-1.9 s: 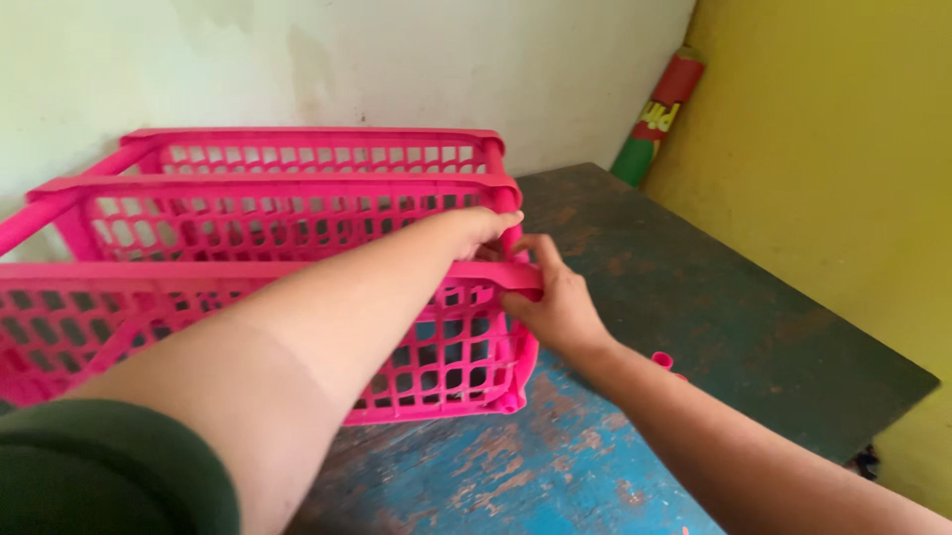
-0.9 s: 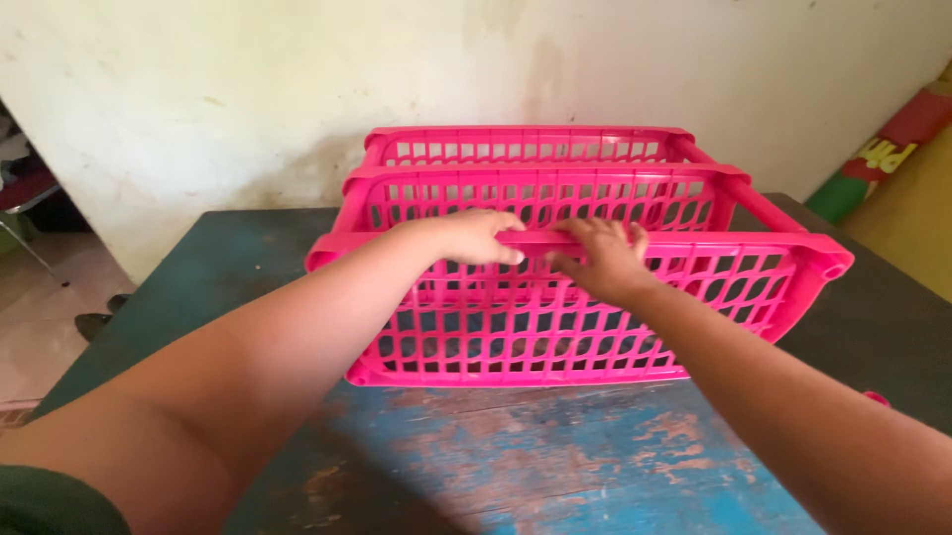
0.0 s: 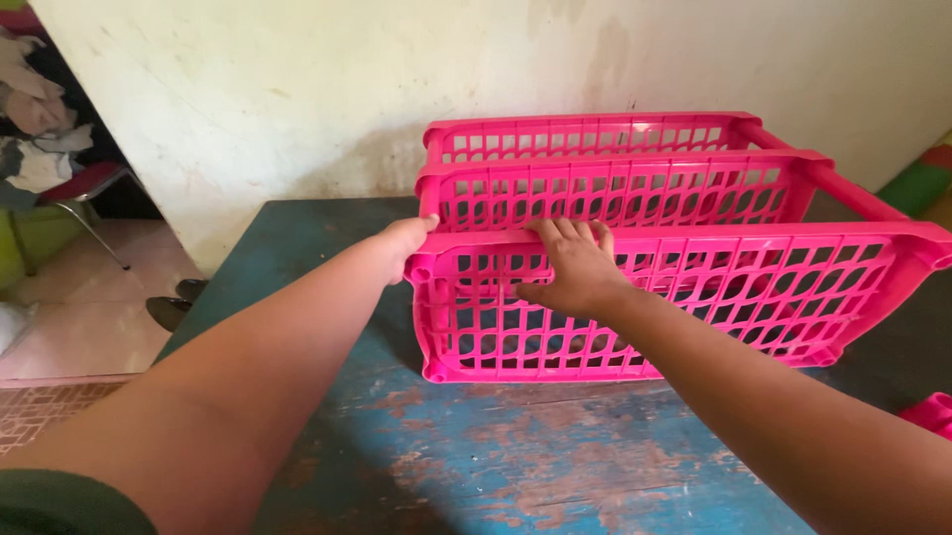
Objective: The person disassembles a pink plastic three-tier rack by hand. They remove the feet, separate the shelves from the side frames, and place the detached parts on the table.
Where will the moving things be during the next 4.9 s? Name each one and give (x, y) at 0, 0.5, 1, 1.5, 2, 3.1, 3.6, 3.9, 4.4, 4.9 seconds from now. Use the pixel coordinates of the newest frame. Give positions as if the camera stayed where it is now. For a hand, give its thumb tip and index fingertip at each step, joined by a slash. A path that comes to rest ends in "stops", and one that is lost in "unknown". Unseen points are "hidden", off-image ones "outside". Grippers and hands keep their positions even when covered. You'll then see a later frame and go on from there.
pink plastic three-tier rack: (632, 238) (617, 244) (589, 252) (591, 248) (598, 252) (522, 257) (538, 268) (558, 261) (599, 259) (597, 258)
left hand: (435, 214)/(445, 230) (451, 217)/(464, 233) (463, 216)/(480, 234) (462, 222)/(479, 233) (461, 222)/(479, 230) (535, 346)/(512, 357) (618, 405)/(586, 376) (711, 419)/(653, 382) (790, 387)/(715, 367) (785, 389)/(746, 361)
right hand: (522, 297)/(533, 228) (404, 298)/(446, 229) (410, 297)/(437, 243) (408, 291)/(431, 238) (412, 296)/(440, 245) (596, 407)/(586, 333) (604, 391)/(608, 365) (698, 418)/(695, 375) (785, 376)/(823, 330) (833, 301)/(848, 330)

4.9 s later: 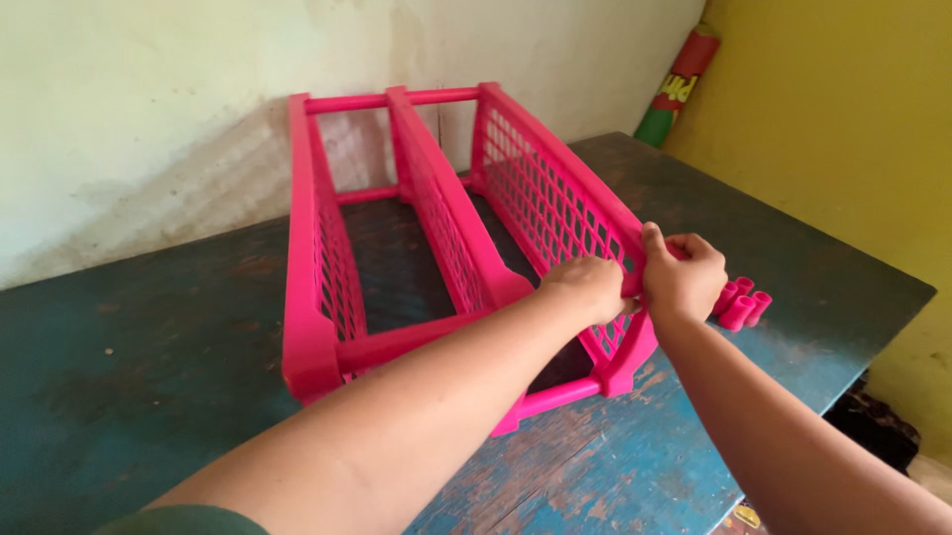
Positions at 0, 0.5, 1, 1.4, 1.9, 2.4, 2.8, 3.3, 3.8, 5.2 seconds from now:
pink plastic three-tier rack: (454, 245) (459, 239) (425, 242) (418, 237) (422, 254) (430, 252) (406, 256) (392, 248) (390, 260) (338, 266)
left hand: (638, 311)/(603, 297) (659, 291)/(630, 283) (639, 282)/(624, 274) (635, 282)/(623, 275) (645, 270)/(627, 283) (639, 278)/(627, 275) (630, 292)/(614, 307) (627, 285)/(615, 298) (621, 296)/(609, 303) (509, 133)/(518, 104)
right hand: (649, 228)/(665, 247) (618, 227)/(659, 235) (607, 229)/(644, 236) (606, 227)/(637, 233) (690, 207)/(672, 223) (692, 212)/(670, 214) (584, 246)/(614, 225) (586, 246)/(607, 229) (578, 236)/(606, 221) (523, 276)/(538, 274)

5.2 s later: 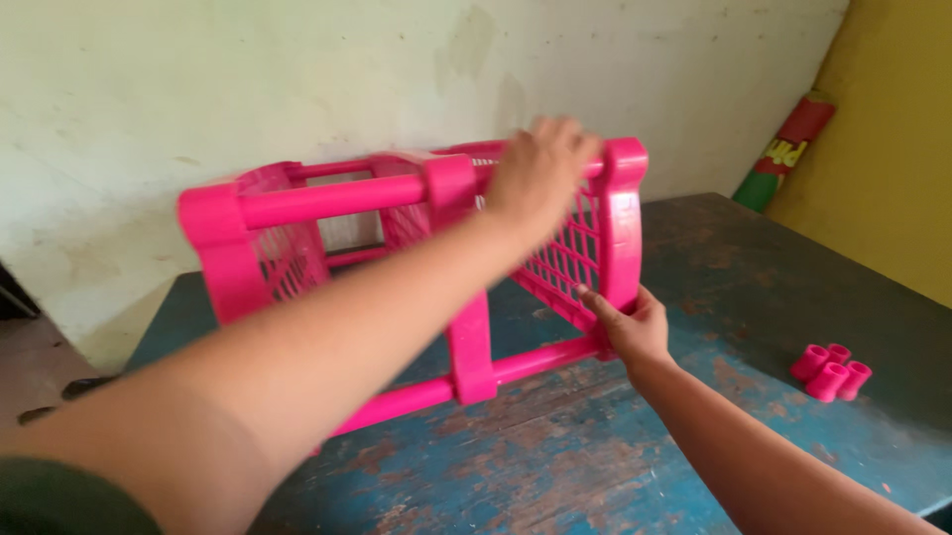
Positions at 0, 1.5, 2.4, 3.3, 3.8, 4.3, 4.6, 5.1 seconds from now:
pink plastic three-tier rack: (431, 260) (413, 118) (358, 132) (399, 234) (399, 253) (400, 277) (398, 278) (430, 296)
left hand: (581, 163)/(590, 140) (517, 221)/(532, 193) (552, 286)/(485, 260) (549, 362)/(538, 339) (575, 358)/(540, 345) (572, 385)/(554, 369) (569, 393)/(546, 380) (599, 394)/(601, 382)
right hand: (585, 293)/(600, 297) (594, 207)/(626, 138) (540, 276)/(538, 238) (559, 305)/(596, 290) (571, 323)/(606, 328) (562, 353)/(597, 366) (558, 358)/(593, 375) (586, 412)/(604, 402)

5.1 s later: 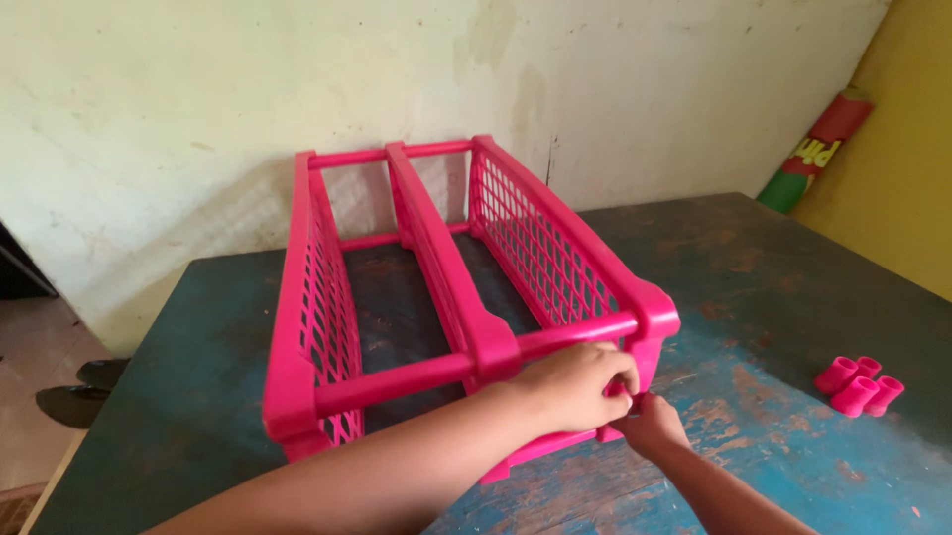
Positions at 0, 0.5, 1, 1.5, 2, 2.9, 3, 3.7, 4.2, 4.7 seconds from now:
pink plastic three-tier rack: (446, 290) (435, 312) (441, 290) (492, 283) (495, 269) (505, 265) (496, 266) (514, 262) (561, 269) (552, 271)
left hand: (624, 405)/(625, 392) (471, 351)/(435, 331) (399, 424)/(388, 392) (596, 417)/(570, 336) (644, 402)/(640, 356) (652, 416)/(680, 312) (639, 405)/(655, 272) (481, 276)/(471, 244) (480, 313)/(459, 291) (395, 223)/(378, 225)
right hand: (603, 415)/(622, 405) (545, 317)/(553, 280) (475, 382)/(469, 356) (623, 318)/(635, 280) (678, 266)/(656, 296) (686, 259)/(679, 279) (669, 277)/(661, 287) (646, 250)/(666, 230) (650, 276)/(649, 259) (372, 325)/(397, 286)

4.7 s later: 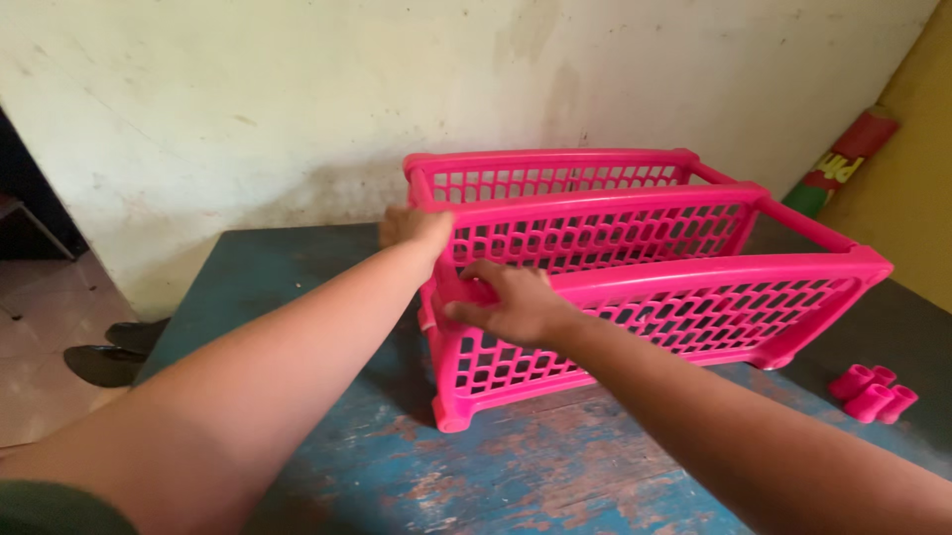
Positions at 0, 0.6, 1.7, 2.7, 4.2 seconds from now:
pink plastic three-tier rack: (610, 275) (578, 269) (603, 277) (548, 249) (563, 235)
left hand: (447, 214)/(428, 214) (448, 216)/(449, 234) (480, 384)/(470, 360) (504, 124)/(523, 164) (586, 201)/(596, 173)
right hand: (452, 315)/(468, 278) (401, 353)/(429, 328) (552, 321)/(612, 271) (629, 178)/(597, 173) (512, 212)/(523, 212)

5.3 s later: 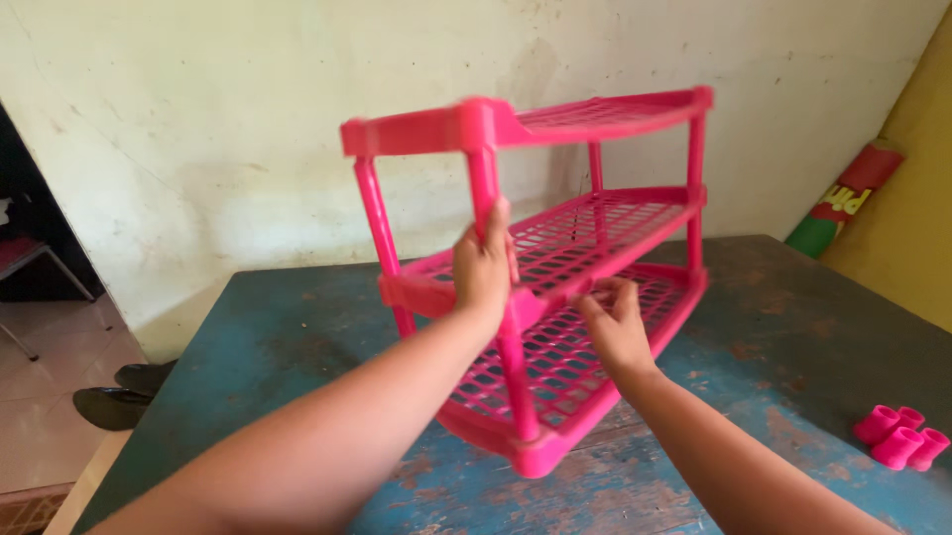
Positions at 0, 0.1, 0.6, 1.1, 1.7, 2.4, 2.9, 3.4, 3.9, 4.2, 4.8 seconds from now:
pink plastic three-tier rack: (535, 267) (547, 278) (560, 322) (605, 329) (619, 321) (573, 305) (591, 321) (594, 306) (603, 299) (621, 286) (589, 286)
left hand: (495, 206)/(504, 247) (476, 189)/(493, 233) (461, 287)/(490, 296) (602, 382)/(617, 394) (648, 436)/(621, 353) (737, 442)/(722, 389) (741, 488)/(712, 446) (627, 374)/(630, 321) (622, 312)/(619, 288) (688, 308)/(673, 271) (574, 269)/(565, 262)
right hand: (574, 291)/(594, 277) (575, 281)/(593, 271) (566, 294)/(578, 283) (660, 308)/(669, 298) (657, 425)/(652, 396) (755, 331)/(745, 348) (788, 318)/(781, 335) (731, 345)/(729, 364) (812, 322)/(814, 341) (815, 365)/(864, 356) (816, 314)/(850, 290)

